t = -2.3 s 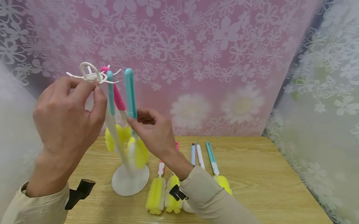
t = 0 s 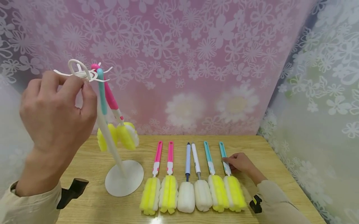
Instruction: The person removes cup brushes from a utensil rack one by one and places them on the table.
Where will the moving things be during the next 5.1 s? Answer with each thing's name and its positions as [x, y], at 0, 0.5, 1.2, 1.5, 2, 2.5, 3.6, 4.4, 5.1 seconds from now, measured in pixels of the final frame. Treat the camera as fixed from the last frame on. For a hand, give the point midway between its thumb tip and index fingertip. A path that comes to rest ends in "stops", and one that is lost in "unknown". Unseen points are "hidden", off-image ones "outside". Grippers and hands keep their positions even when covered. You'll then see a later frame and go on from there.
teal-handled yellow sponge brush: [105, 113] [105, 113] [105, 113] [105, 113] [105, 113] [105, 113] [106, 116] [111, 116] [123, 131]
right hand: [229, 162] [233, 159] [219, 145] [196, 139] [133, 130] [120, 117] [113, 115] [115, 113] [125, 123]

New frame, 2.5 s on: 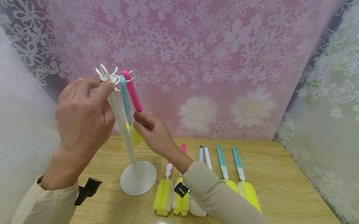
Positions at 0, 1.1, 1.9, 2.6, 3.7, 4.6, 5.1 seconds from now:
teal-handled yellow sponge brush: [128, 116] [129, 117] [133, 116] [145, 130] [242, 122] [271, 171] [263, 178]
left hand: [112, 89] [112, 89] [112, 89] [113, 90] [120, 87] [117, 89] [115, 89]
right hand: [138, 118] [131, 116] [133, 114] [143, 124] [238, 111] [265, 157] [258, 167]

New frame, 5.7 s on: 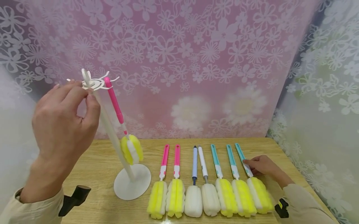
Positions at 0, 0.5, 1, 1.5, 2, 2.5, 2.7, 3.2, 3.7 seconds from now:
pink-handled yellow sponge brush: [122, 123] [122, 123] [122, 123] [122, 123] [115, 124] [113, 125] [114, 126] [172, 111] [252, 116]
left hand: [95, 94] [89, 94] [90, 94] [101, 90] [100, 88] [100, 88] [100, 89] stops
right hand: [249, 164] [247, 152] [222, 144] [176, 131] [127, 121] [119, 121] [122, 121] [177, 105] [255, 109]

